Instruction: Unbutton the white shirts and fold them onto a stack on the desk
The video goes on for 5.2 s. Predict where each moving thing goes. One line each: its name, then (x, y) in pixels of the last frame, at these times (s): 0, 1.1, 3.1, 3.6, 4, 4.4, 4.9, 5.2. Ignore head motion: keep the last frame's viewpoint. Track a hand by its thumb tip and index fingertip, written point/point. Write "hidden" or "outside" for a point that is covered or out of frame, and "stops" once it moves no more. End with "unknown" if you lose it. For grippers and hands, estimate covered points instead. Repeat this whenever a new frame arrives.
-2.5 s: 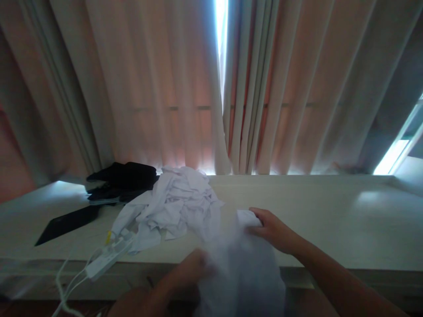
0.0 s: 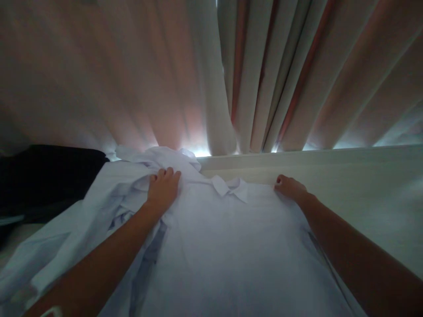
white long-sleeved collared shirt: (235, 251) (275, 272) (252, 272) (259, 280) (267, 289) (242, 302) (248, 302) (255, 295)
left hand: (180, 183)/(181, 176) (230, 210)/(234, 197) (188, 271)/(187, 249) (190, 274)/(191, 250) (215, 302)/(226, 275) (191, 243)/(194, 227) (204, 231)/(210, 218) (208, 228)/(211, 216)
right hand: (273, 184)/(276, 182) (374, 262)/(367, 244) unknown

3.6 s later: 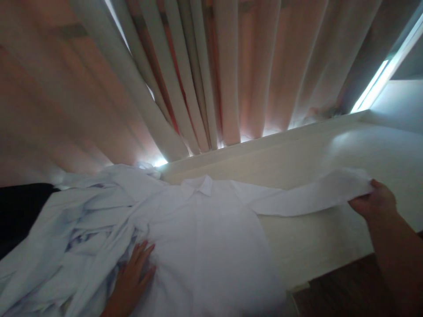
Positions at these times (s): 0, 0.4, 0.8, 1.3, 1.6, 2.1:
white long-sleeved collared shirt: (211, 251) (210, 253) (185, 266) (195, 267) (203, 261) (200, 262)
left hand: (149, 265)/(152, 247) (171, 277)/(179, 255) (146, 240)/(150, 227) (157, 227)/(164, 215) (164, 225)/(168, 214) (167, 226)/(167, 212)

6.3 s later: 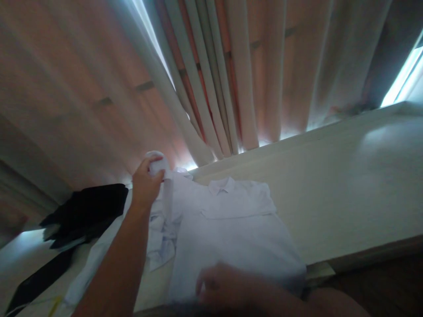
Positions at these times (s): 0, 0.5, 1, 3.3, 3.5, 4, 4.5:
white long-sleeved collared shirt: (231, 242) (241, 242) (235, 243) (249, 246) (249, 246) (248, 251) (245, 250)
left hand: (163, 170)/(162, 158) (264, 196)/(256, 176) (208, 220)/(207, 209) (197, 203)/(193, 207) (199, 215)/(195, 220) (195, 236)/(197, 238) (188, 235)/(185, 232)

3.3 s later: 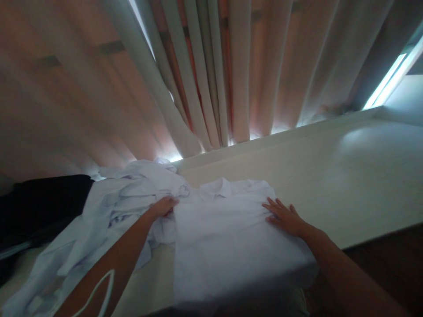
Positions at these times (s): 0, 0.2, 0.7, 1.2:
left hand: (180, 200)/(175, 204) (181, 214)/(176, 219) (175, 238)/(178, 240) (167, 237)/(164, 234)
right hand: (268, 218)/(264, 206) (267, 218)/(262, 206) (261, 226)/(254, 217) (258, 218)/(257, 204)

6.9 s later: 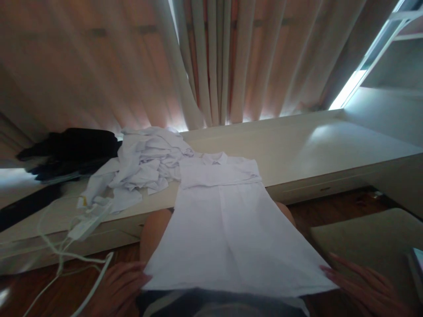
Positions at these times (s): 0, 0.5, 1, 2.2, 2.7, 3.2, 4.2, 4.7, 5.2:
white long-sleeved collared shirt: (226, 220) (224, 185) (222, 184) (219, 185) (207, 183) (223, 188) (218, 193) (223, 188) (219, 188)
left hand: (140, 291)/(150, 281) (171, 175)/(171, 179) unknown
right hand: (349, 293)/(326, 278) (294, 171)/(291, 174) (246, 147)/(246, 149) (197, 205)/(192, 198) (182, 193)/(179, 182) (204, 193)/(201, 188) unknown

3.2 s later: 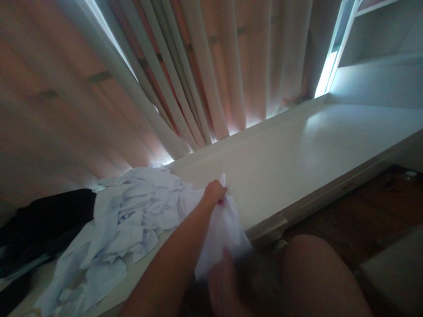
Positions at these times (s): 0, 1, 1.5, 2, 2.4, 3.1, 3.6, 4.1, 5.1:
white long-sleeved collared shirt: (221, 236) (220, 235) (223, 230) (219, 229) (220, 227) (222, 215) (225, 211) (228, 216) (222, 196)
left hand: (225, 186)/(221, 188) (226, 187)/(226, 187) (225, 183)/(224, 184) (219, 185)/(221, 182) (213, 180)/(216, 176) (212, 193)/(212, 185) (219, 213)/(220, 201) (211, 257)/(216, 230) (204, 187)/(206, 192)

